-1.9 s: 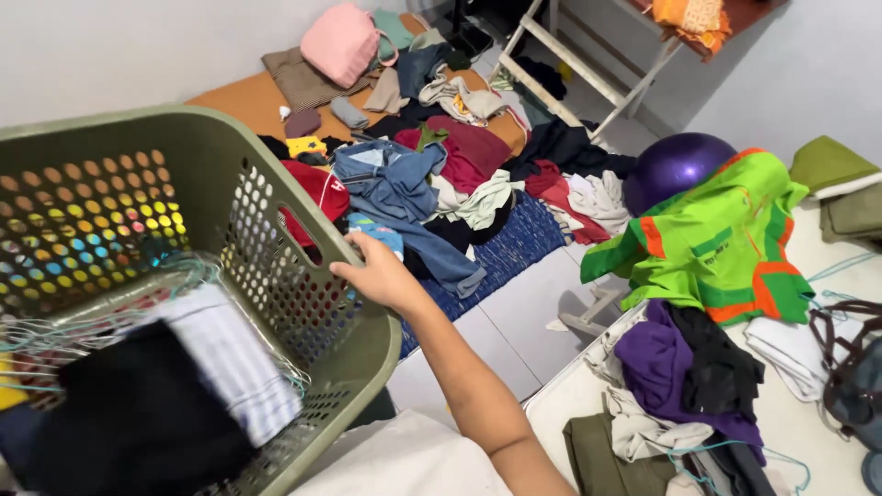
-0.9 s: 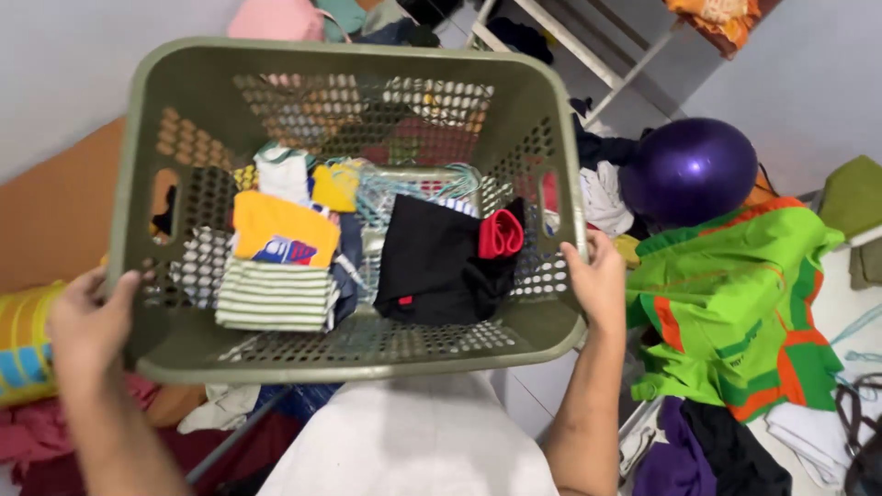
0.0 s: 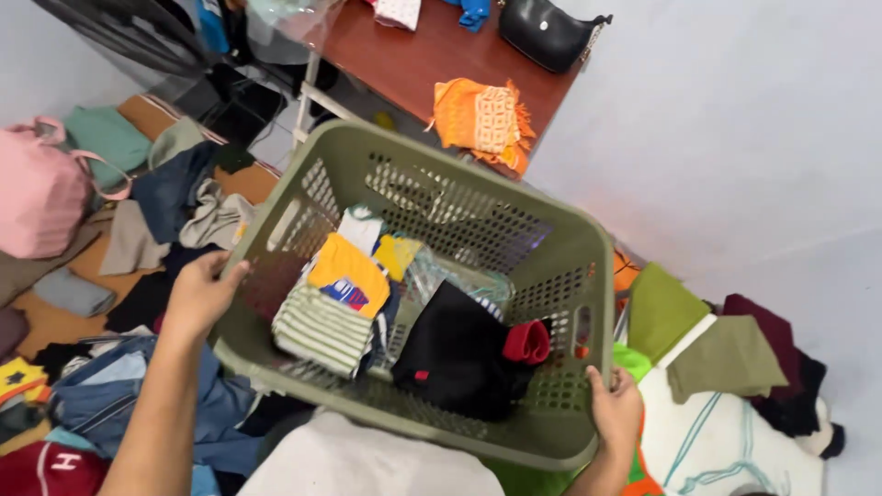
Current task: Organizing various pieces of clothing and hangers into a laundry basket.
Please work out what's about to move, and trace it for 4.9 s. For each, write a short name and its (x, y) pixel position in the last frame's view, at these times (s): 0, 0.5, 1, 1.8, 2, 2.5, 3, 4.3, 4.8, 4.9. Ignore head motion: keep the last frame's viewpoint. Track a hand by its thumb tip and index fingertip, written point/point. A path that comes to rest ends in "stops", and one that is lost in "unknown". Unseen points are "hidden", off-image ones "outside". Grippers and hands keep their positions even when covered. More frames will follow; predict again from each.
olive green laundry basket: (425, 292) (464, 187) (461, 174) (472, 93) (481, 67) (472, 37) (473, 20) (447, 66) (433, 83) (433, 83)
black garment with red cuffs: (466, 351) (466, 351) (466, 351) (466, 351) (466, 351) (499, 201) (506, 204) (524, 161) (532, 46) (503, 18)
left hand: (245, 267)/(245, 260) (321, 139)/(323, 139) (323, 119)/(326, 120) (334, 59)/(336, 57) (339, 47)/(337, 46) (327, 45)/(322, 39) (323, 41)/(319, 33) (312, 41)/(303, 19) (470, 132)/(475, 133) (503, 153)/(509, 153)
right hand: (593, 371)/(600, 367) (617, 306)/(626, 305) (621, 292)/(631, 296) (619, 224)/(627, 226) (625, 195)/(631, 197) (518, 147)/(512, 130) (465, 173)/(462, 170) (541, 122)/(546, 111) outside outside

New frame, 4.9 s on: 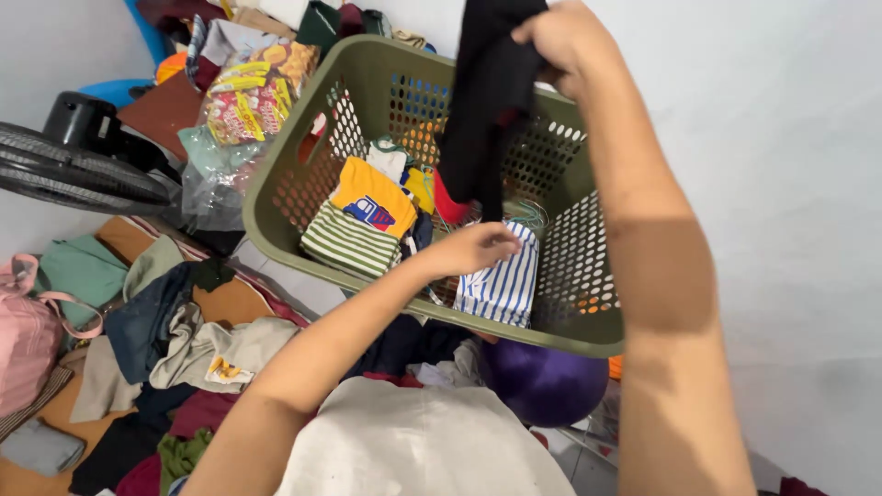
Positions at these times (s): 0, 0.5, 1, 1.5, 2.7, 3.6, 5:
black garment with red cuffs: (485, 103) (510, 140) (499, 177) (496, 224) (605, 134) (617, 131) (530, 223)
bunch of teal and white wire hangers: (521, 216) (521, 216) hidden hidden (450, 189) (463, 161) (330, 113)
left hand: (509, 243)/(514, 240) (406, 120)/(436, 116) (487, 157)/(500, 140) (501, 200)/(514, 201) (476, 213)/(486, 200) (483, 209)/(480, 199) (352, 77)/(353, 95)
right hand: (516, 34)/(516, 33) (618, 116)/(605, 97) (509, 150)/(502, 153) (518, 188)/(513, 190) (640, 139)/(643, 132) (651, 141)/(651, 132) (563, 195)/(578, 192)

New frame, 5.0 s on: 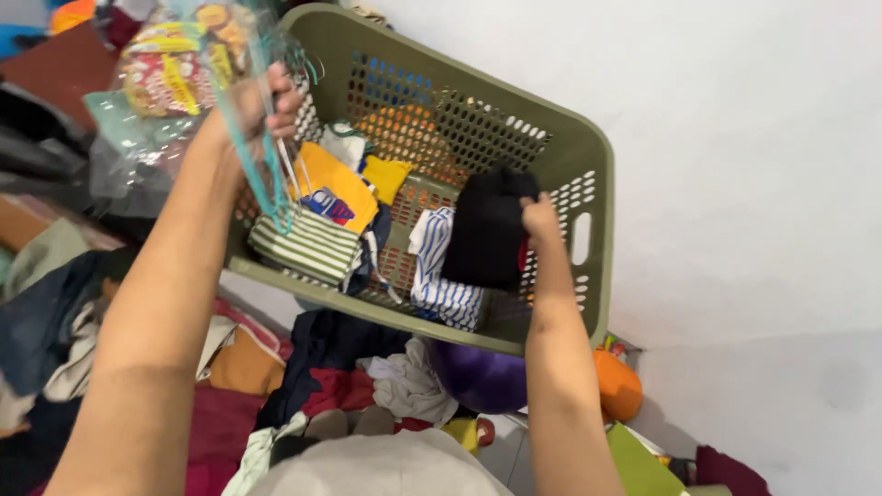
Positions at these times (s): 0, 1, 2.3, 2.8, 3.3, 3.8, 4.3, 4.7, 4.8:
black garment with red cuffs: (491, 229) (445, 256) (467, 262) (454, 262) (470, 260) stops
bunch of teal and white wire hangers: (248, 110) (177, 50) (228, 87) (237, 76) (313, 68) (451, 160) outside outside outside
left hand: (277, 63)/(279, 86) (225, 31)/(238, 60) (223, 33)/(237, 57) (239, 37)/(248, 70) (290, 73)/(286, 94) (432, 96)/(417, 124) (714, 422)/(666, 400) outside outside
right hand: (525, 196)/(540, 192) (474, 246)/(487, 261) (489, 267)/(518, 244) (465, 293)/(483, 284) (501, 224)/(501, 204) (622, 448)/(626, 428) outside outside outside

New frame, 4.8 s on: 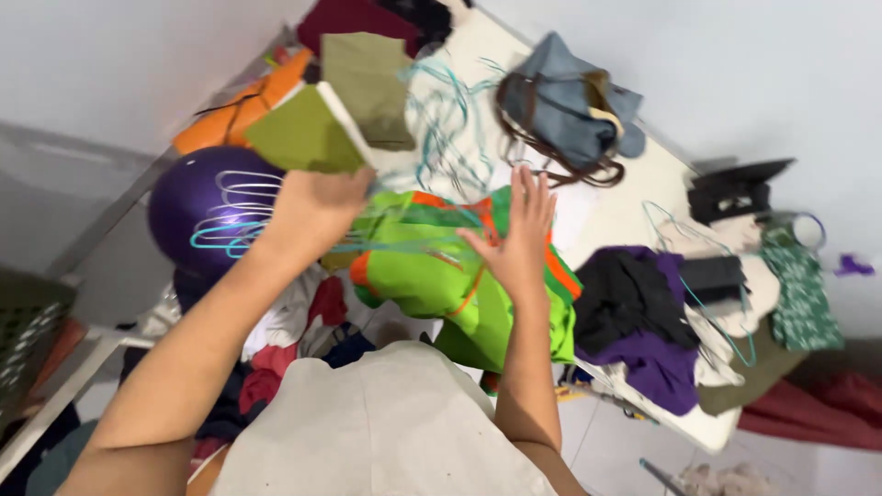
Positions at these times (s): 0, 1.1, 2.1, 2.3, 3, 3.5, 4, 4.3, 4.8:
bunch of teal and white wire hangers: (351, 207) (487, 283) (491, 157) (492, 154) (477, 103) stops
folded khaki garment: (368, 85) (368, 85) (368, 85) (368, 85) (390, 89) (399, 86) (363, 90) (293, 169) (257, 206)
left hand: (353, 190)/(357, 186) (432, 282)/(435, 260) (244, 378)/(240, 370) (256, 373)/(254, 366) (318, 255)/(324, 252) (331, 242)/(334, 239) (313, 177)/(364, 179) (265, 186)/(294, 159) (250, 212)/(208, 175)
right hand: (465, 225)/(522, 170) (511, 302)/(521, 308) (491, 191)/(497, 188) (495, 192)/(512, 192) (402, 103)/(427, 68) (406, 112)/(431, 87) (412, 147)/(392, 120) (390, 193)/(347, 205) (309, 179)/(297, 183)

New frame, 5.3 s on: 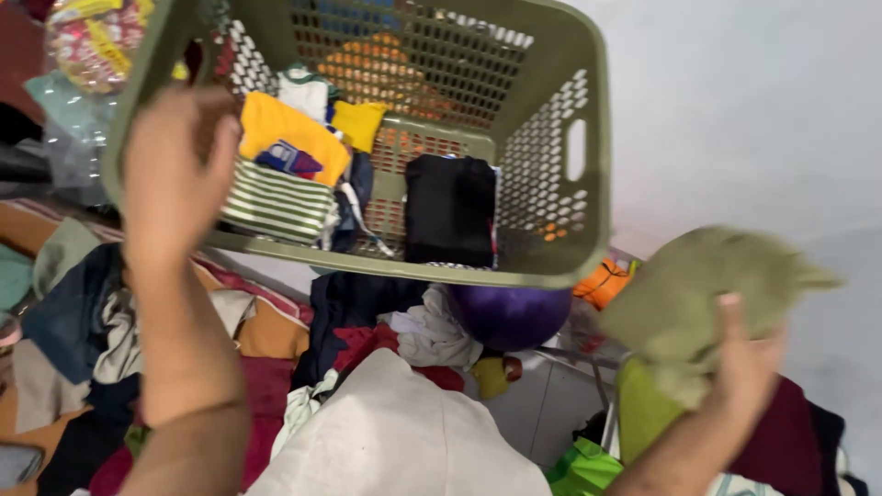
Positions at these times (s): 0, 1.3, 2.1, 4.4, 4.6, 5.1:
olive green laundry basket: (379, 138) (395, 86) (382, 89) (492, 254) stops
folded khaki garment: (710, 303) (478, 202) (468, 203) (471, 259) stops
folded lime-olive cloth: (645, 406) (645, 406) (645, 406) (603, 415) (599, 419) (618, 435)
folded white cloth: (643, 431) (643, 431) (643, 431) (650, 462) (651, 466) (676, 476)
left hand: (240, 128)/(228, 103) (202, 12)/outside (212, 14)/outside unknown
right hand: (725, 294)/(756, 281) (492, 179)/(497, 175) (479, 241)/(449, 164) (595, 446)/(641, 479) (603, 451)/(633, 465) (628, 472)/(646, 466)

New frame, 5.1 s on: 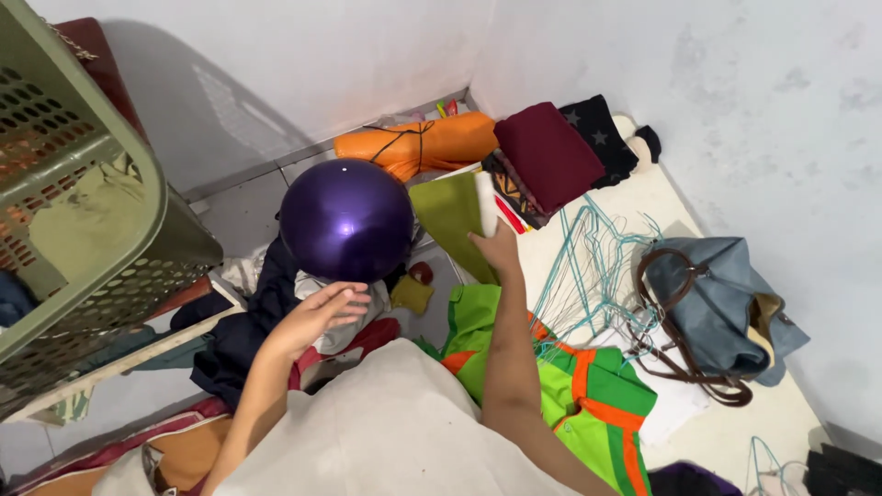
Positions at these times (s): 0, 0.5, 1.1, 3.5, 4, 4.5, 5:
olive green laundry basket: (90, 220) (90, 220) (90, 220) hidden hidden hidden outside
folded lime-olive cloth: (449, 218) (340, 211) (347, 249) hidden hidden hidden outside
folded white cloth: (485, 203) (389, 227) (374, 220) (69, 243) (52, 253) (64, 246) (31, 267)
left hand: (348, 291)/(364, 288) (383, 240)/(394, 230) (368, 237)/(352, 215) unknown
right hand: (469, 234)/(480, 217) (387, 274)/(392, 242) (383, 230)/(376, 217) (74, 228)/(95, 226) (121, 272)/(43, 240) (155, 266)/(49, 236) outside

